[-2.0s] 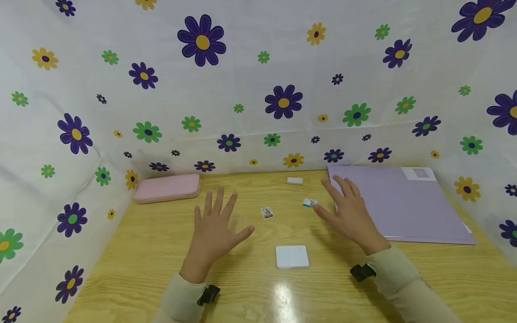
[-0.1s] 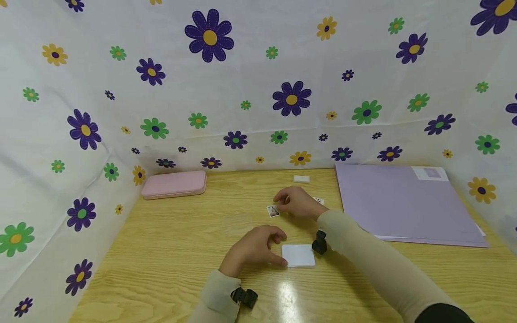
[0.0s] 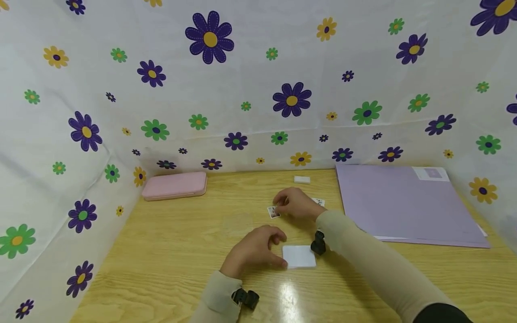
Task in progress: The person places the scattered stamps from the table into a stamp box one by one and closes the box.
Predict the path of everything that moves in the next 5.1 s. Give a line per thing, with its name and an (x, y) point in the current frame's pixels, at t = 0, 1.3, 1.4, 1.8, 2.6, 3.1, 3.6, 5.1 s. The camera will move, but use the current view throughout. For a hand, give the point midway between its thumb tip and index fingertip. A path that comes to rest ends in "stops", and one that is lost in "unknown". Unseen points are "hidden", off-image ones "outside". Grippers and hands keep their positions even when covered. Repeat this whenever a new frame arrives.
brown picture postage stamp: (273, 212) (274, 210) (275, 210) (280, 209) (291, 223) (288, 238) (289, 247) (289, 254)
right hand: (275, 206) (278, 204) (278, 204) (283, 203) (293, 216) (291, 231) (291, 239) (290, 246)

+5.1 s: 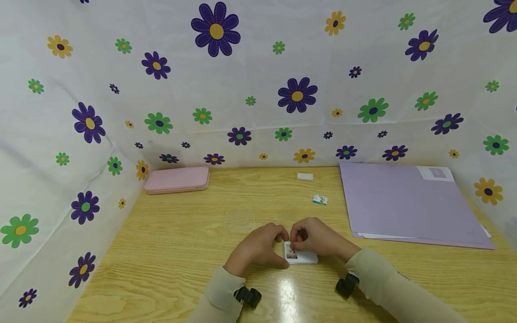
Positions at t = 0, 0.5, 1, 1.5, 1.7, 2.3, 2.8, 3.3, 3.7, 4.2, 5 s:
right hand: (292, 243) (293, 243) (297, 233) (304, 216) (308, 212) (315, 204) (320, 197) (321, 198) (322, 198) (322, 198) (318, 201)

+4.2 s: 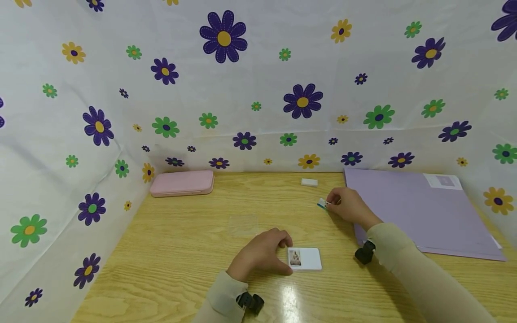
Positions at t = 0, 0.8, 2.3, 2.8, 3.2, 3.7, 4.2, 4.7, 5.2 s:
white and blue-green postage stamp: (324, 205) (320, 209) (311, 248) (311, 255) stops
right hand: (327, 203) (323, 207) (313, 243) (311, 248) (311, 251) (311, 251) (310, 250) (310, 251) (305, 244)

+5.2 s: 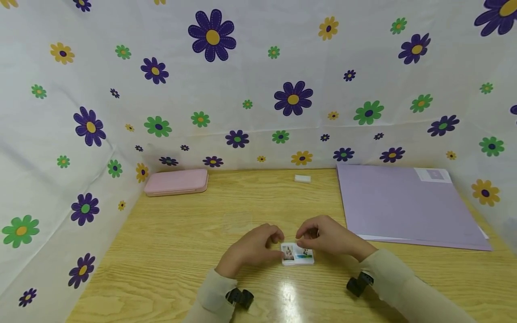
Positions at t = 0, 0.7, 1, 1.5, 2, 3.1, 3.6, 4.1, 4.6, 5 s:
clear plastic box lid: (238, 222) (238, 222) (238, 222) (238, 222) (238, 222) (237, 224) (236, 224) (239, 223) (243, 225) (251, 228)
left hand: (284, 245) (265, 229) (255, 225) (239, 220) (234, 219) (234, 224) (233, 224) (235, 223) (240, 224) (246, 226)
right hand: (297, 240) (279, 224) (270, 219) (258, 216) (251, 216) (247, 222) (246, 221) (249, 219) (254, 220) (261, 222)

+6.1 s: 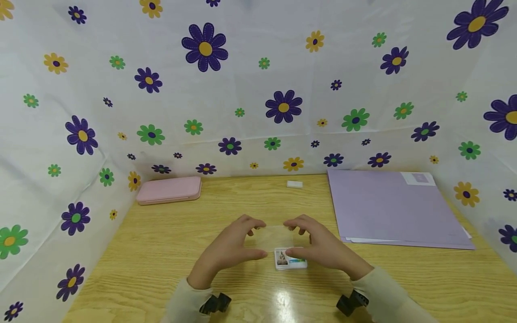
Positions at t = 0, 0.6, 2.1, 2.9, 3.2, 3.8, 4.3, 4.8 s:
clear plastic box lid: (275, 240) (286, 245) (291, 256) stops
left hand: (268, 237) (278, 241) (283, 254) stops
right hand: (284, 234) (294, 239) (300, 252) stops

